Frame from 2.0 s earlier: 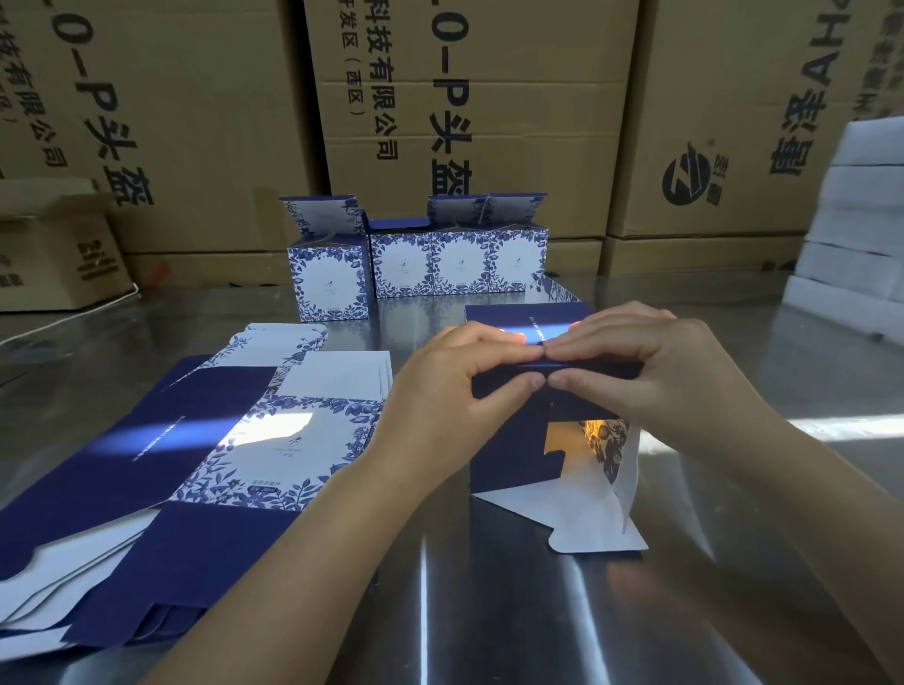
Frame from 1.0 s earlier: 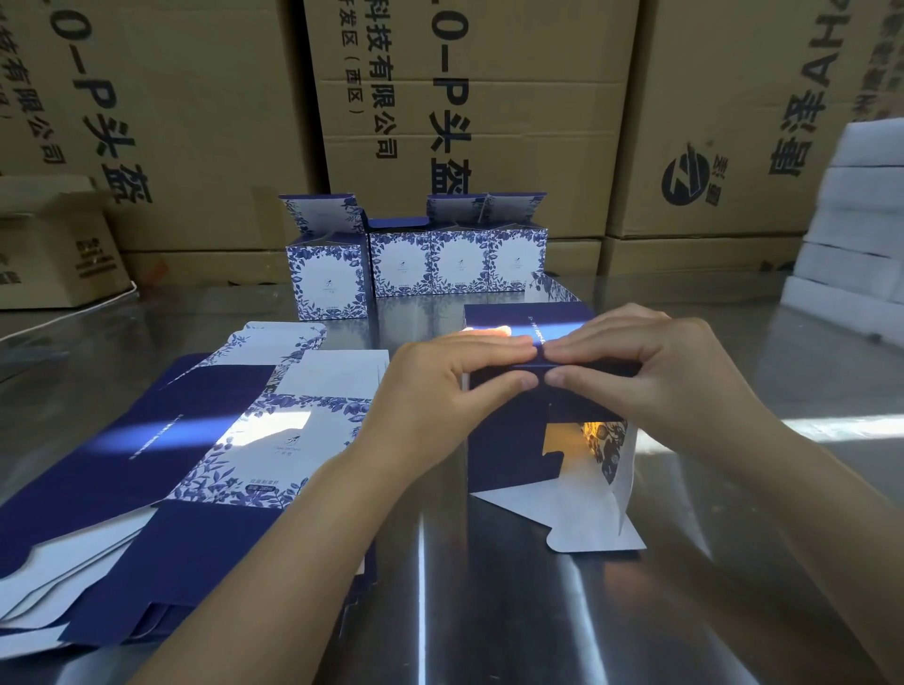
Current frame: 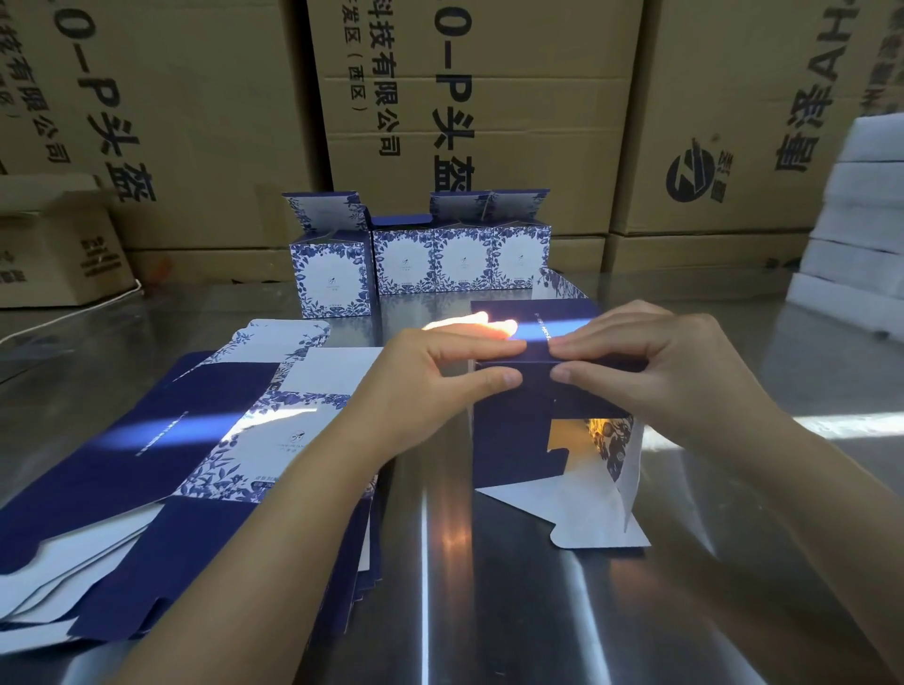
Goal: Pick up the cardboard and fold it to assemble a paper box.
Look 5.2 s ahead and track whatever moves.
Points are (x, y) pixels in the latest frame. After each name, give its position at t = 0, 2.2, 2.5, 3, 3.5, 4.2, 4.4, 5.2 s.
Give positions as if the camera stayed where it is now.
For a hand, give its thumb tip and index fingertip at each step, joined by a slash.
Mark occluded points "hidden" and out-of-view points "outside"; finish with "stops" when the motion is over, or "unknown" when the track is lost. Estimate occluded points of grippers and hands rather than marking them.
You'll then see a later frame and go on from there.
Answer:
navy blue floral paper box: (554, 412) (506, 370) (505, 358) (544, 328) (583, 330) (557, 381) stops
left hand: (524, 376)/(534, 342) (451, 329)/(455, 308) (450, 323)/(447, 306) (483, 374)/(512, 342) (525, 415)/(549, 398) (447, 441)/(441, 448) (448, 364)/(462, 334) (554, 419)/(541, 318)
right hand: (554, 373)/(549, 349) (574, 446)/(559, 440) (570, 416)/(561, 428) (614, 318)/(589, 307) (657, 272)/(632, 257) (598, 328)/(582, 333) (596, 328)/(580, 333) (593, 325)/(574, 341)

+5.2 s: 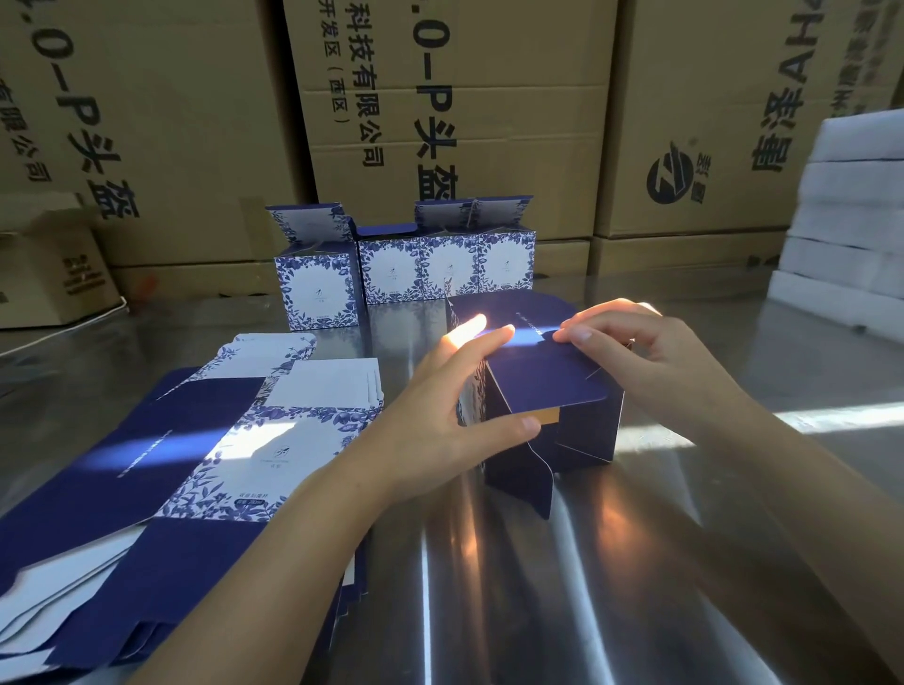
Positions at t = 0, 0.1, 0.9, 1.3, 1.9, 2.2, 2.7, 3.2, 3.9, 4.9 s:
navy blue floral paper box: (540, 388) (540, 388) (539, 390) (535, 399) (534, 400) (543, 398) (551, 402) stops
left hand: (534, 426)/(520, 325) (539, 430)/(524, 326) (532, 429)/(523, 331) (517, 401)/(520, 339) (487, 381)/(512, 349) (500, 379)/(519, 321) (494, 396)/(516, 282) (496, 400)/(532, 311) (500, 398)/(542, 326) (497, 406)/(553, 339)
right hand: (571, 331)/(553, 347) (570, 331)/(552, 348) (552, 382)/(534, 336) (527, 403)/(527, 349) (537, 390)/(526, 352) (539, 386)/(529, 355) (513, 379)/(511, 360) (514, 364)/(515, 364) (503, 367)/(502, 359) (529, 386)/(525, 369)

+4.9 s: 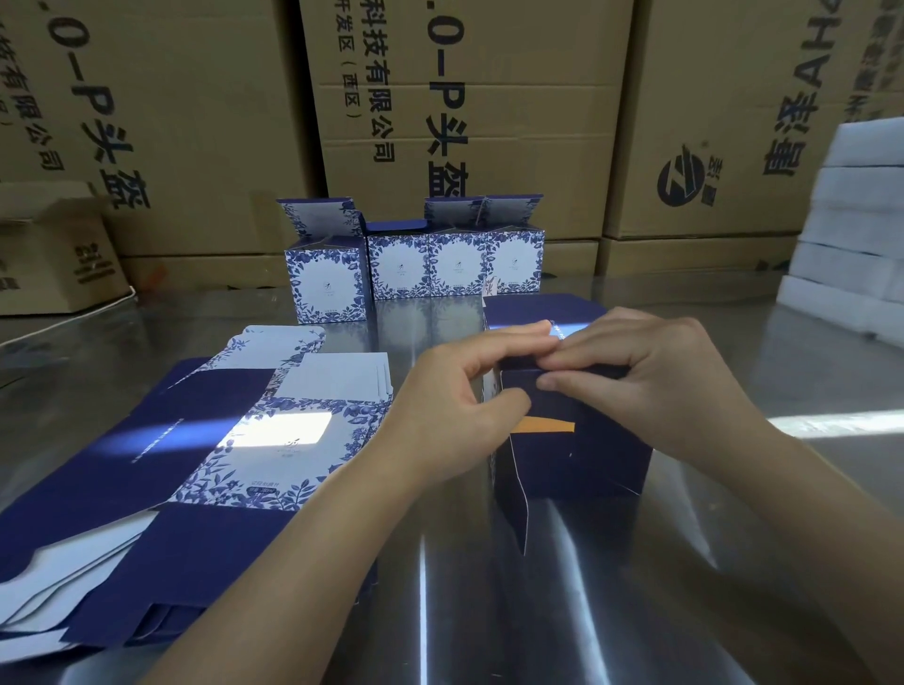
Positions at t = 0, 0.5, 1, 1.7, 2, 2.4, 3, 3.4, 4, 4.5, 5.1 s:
navy blue floral paper box: (568, 401) (567, 401) (568, 400) (565, 399) (557, 395) (550, 393) (545, 391) (543, 390) (534, 388) (529, 387) (526, 385)
left hand: (511, 401)/(569, 336) (510, 399)/(566, 338) (508, 397)/(570, 345) (515, 383)/(559, 355) (490, 375)/(542, 349) (484, 374)/(534, 351) (478, 373)/(525, 348) (477, 373)/(524, 352) (470, 373)/(515, 351) (501, 356)/(514, 347) (494, 361)/(511, 344)
right hand: (542, 382)/(538, 365) (544, 366)/(540, 366) (556, 385)/(553, 355) (551, 381)/(543, 352) (562, 375)/(553, 349) (548, 368)/(545, 345) (555, 365)/(551, 341) (552, 370)/(550, 338) (562, 361)/(558, 337) (560, 361)/(554, 338) (578, 356)/(576, 339)

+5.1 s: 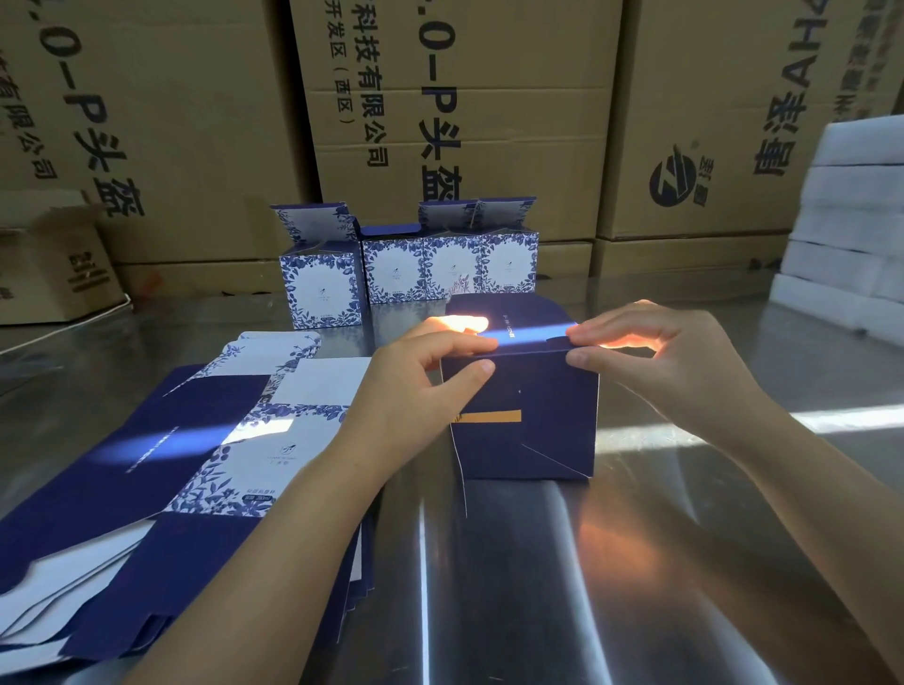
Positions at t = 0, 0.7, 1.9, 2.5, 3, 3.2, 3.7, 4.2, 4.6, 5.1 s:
navy blue floral paper box: (518, 388) (518, 387) (524, 357) (492, 380) (506, 385) (504, 385) (512, 387) (537, 396) stops
left hand: (486, 364)/(503, 348) (489, 362)/(507, 347) (428, 326)/(459, 345) (367, 358)/(387, 349) (387, 361)/(409, 393) (445, 322)/(439, 338) (520, 396)/(510, 344) (533, 399)/(534, 346) (520, 383)/(531, 351) (518, 378)/(525, 351)
right hand: (569, 358)/(568, 342) (545, 371)/(541, 346) (576, 331)/(576, 313) (569, 403)/(529, 330) (598, 344)/(554, 338) (591, 334)/(553, 337) (548, 374)/(536, 346) (539, 391)/(520, 346) (537, 382)/(517, 356) (553, 389)/(539, 354)

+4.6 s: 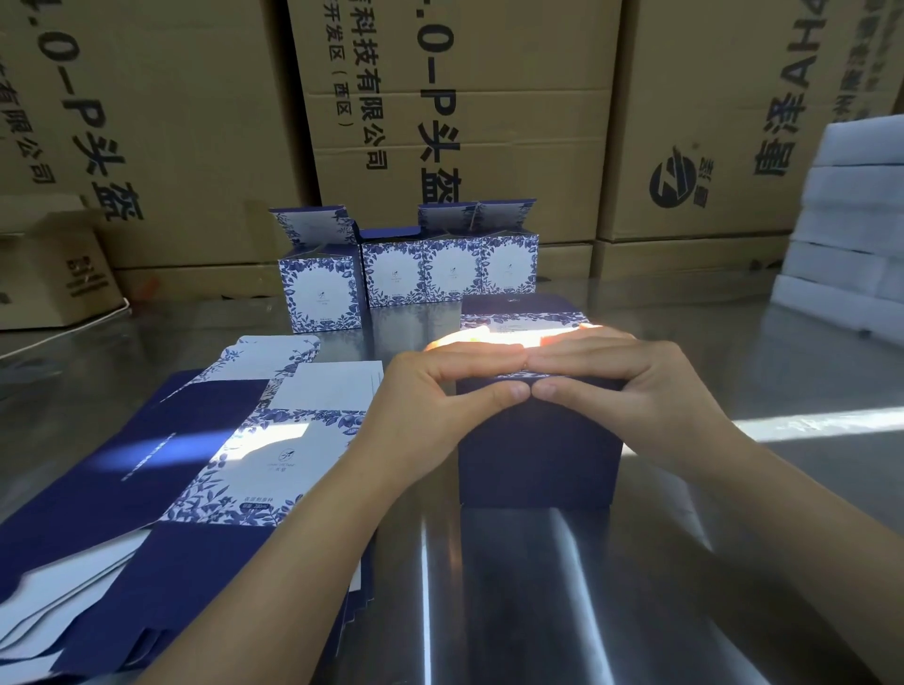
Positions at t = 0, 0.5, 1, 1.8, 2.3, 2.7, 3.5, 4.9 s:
navy blue floral paper box: (537, 401) (533, 399) (519, 401) stops
left hand: (522, 388)/(533, 355) (520, 383)/(527, 355) (524, 381)/(528, 346) (516, 380)/(525, 375) (519, 375)/(524, 374) (499, 383)/(510, 363) (482, 385)/(494, 367) (529, 374)/(542, 360)
right hand: (539, 387)/(519, 360) (556, 394)/(541, 358) (548, 389)/(531, 361) (544, 387)/(528, 363) (535, 384)/(519, 362) (565, 396)/(539, 358) (578, 384)/(554, 350) (529, 382)/(524, 370)

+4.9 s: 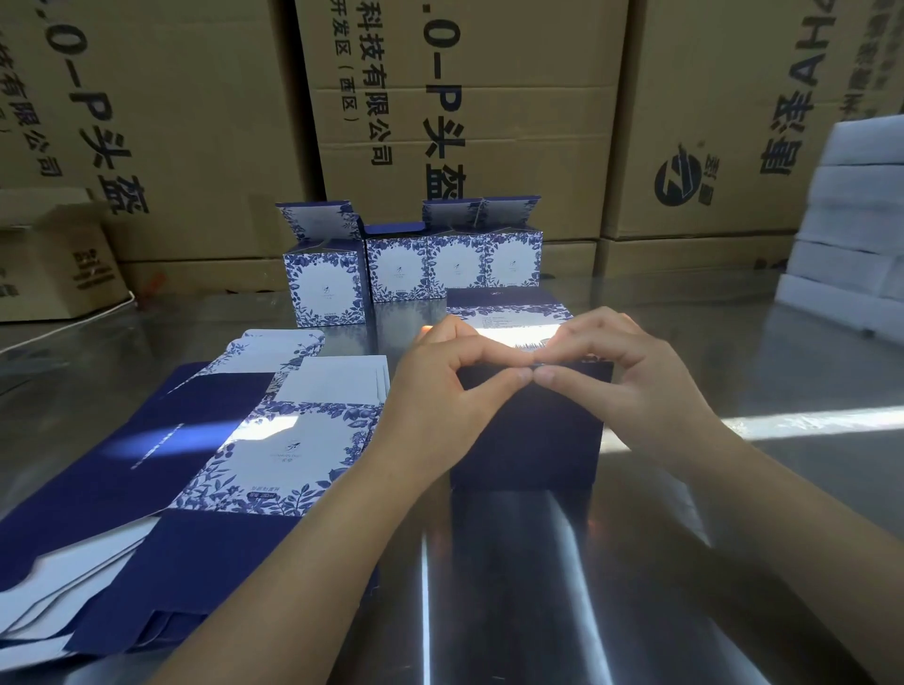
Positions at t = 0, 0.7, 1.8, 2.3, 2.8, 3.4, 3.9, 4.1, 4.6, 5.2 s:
navy blue floral paper box: (523, 391) (519, 384) (517, 382) (517, 383) (517, 380) (505, 333) (506, 367) (507, 364) (535, 367) (528, 370)
left hand: (533, 368)/(547, 354) (508, 406)/(507, 346) (501, 382)/(481, 336) (466, 328)/(485, 364) (466, 341)/(475, 359) (433, 314)/(429, 322) (419, 305)/(394, 282) (453, 308)/(430, 273) (486, 335)/(472, 272) (501, 343)/(501, 322)
right hand: (533, 376)/(529, 365) (532, 404)/(531, 339) (521, 386)/(544, 339) (576, 334)/(541, 321) (577, 322)/(552, 306) (599, 369)/(573, 300) (586, 370)/(578, 322) (604, 318)/(607, 300) (641, 302)/(639, 256) (553, 359)/(530, 334)

